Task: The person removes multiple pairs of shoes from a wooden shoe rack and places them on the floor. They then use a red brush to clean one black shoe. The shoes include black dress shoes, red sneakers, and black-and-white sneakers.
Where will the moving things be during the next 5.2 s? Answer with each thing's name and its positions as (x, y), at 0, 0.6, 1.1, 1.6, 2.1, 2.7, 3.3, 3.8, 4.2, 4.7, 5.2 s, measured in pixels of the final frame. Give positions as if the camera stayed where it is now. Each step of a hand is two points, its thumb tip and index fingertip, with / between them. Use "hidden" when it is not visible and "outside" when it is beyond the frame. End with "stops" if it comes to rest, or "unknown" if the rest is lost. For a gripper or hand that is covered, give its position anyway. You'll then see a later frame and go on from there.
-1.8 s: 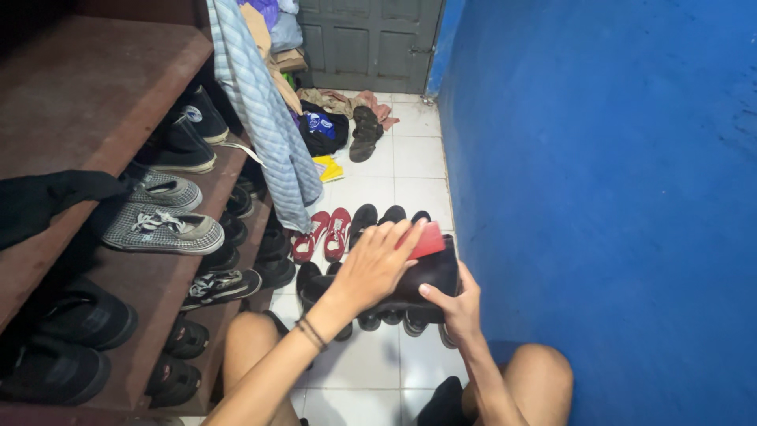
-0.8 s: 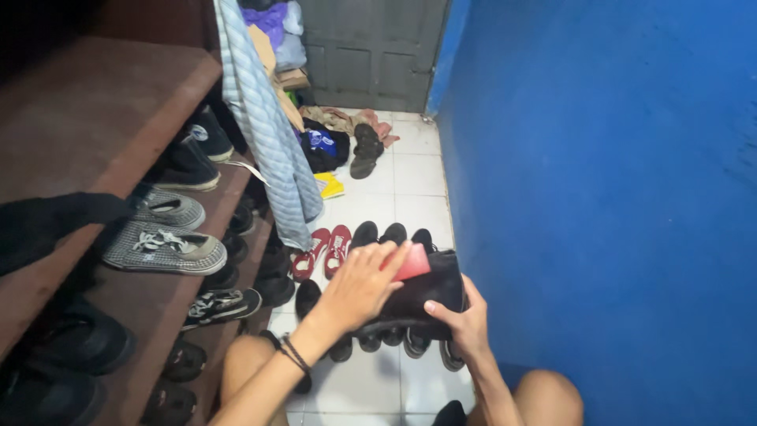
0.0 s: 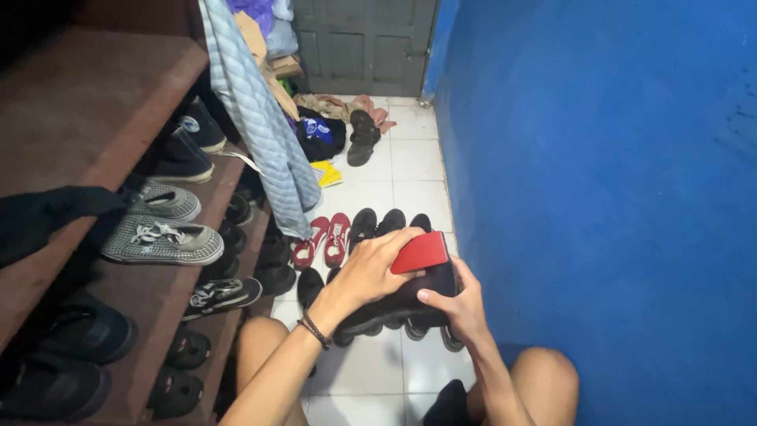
black leather ankle boot: (400, 298) (402, 277) (398, 275) (408, 266) (391, 247) (406, 254) (417, 260) (410, 251) (414, 249) (426, 250) (422, 250)
red shoe brush: (418, 253) (427, 229) (451, 237) (431, 218) (450, 257) (424, 238) (413, 232) (433, 249) (437, 264) (392, 253) (354, 239)
left hand: (425, 271)/(423, 231) (428, 247)/(432, 211) (434, 243)/(460, 217) (425, 234)/(422, 198) (451, 276)/(433, 227) (442, 266)/(413, 221) (433, 258)/(407, 214) (448, 273)/(421, 227) (436, 286)/(417, 237) (399, 275)/(382, 231) (372, 264)/(348, 226)
right hand: (420, 292)/(433, 256) (426, 300)/(449, 253) (417, 299)/(441, 241) (422, 294)/(444, 256) (433, 278)/(446, 256) (425, 288)/(457, 266) (423, 291)/(461, 265) (432, 283)/(465, 263) stops

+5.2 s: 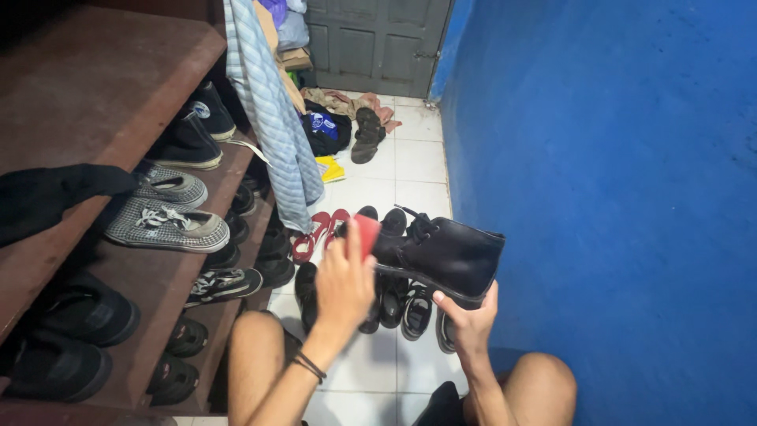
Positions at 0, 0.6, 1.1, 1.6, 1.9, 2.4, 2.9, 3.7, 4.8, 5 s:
red shoe brush: (361, 239) (365, 264) (339, 246) (340, 240) (364, 256) (340, 240) stops
left hand: (377, 265)/(356, 225) (378, 281)/(349, 244) (358, 259)/(327, 230) (364, 260)/(332, 227) (377, 276)/(351, 238) (361, 260)/(331, 226) (361, 264)/(329, 230) (354, 261)/(324, 227) stops

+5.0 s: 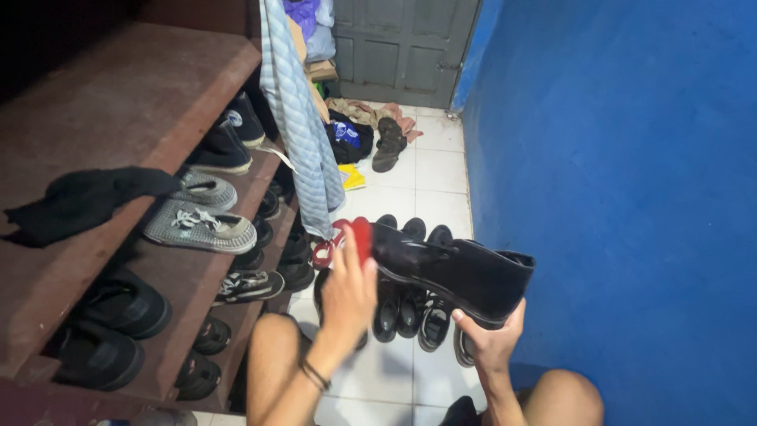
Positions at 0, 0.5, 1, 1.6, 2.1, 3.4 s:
red shoe brush: (357, 245) (406, 274) (414, 287) (403, 276) (366, 259) (370, 253)
left hand: (372, 264)/(346, 230) (416, 297)/(391, 255) (422, 311)/(404, 269) (413, 296)/(388, 256) (384, 274)/(352, 241) (383, 267)/(352, 237)
right hand: (456, 309)/(494, 284) (459, 302)/(489, 280) (460, 304)/(484, 282) (453, 302)/(479, 282) (446, 303)/(486, 282) (450, 307)/(503, 286)

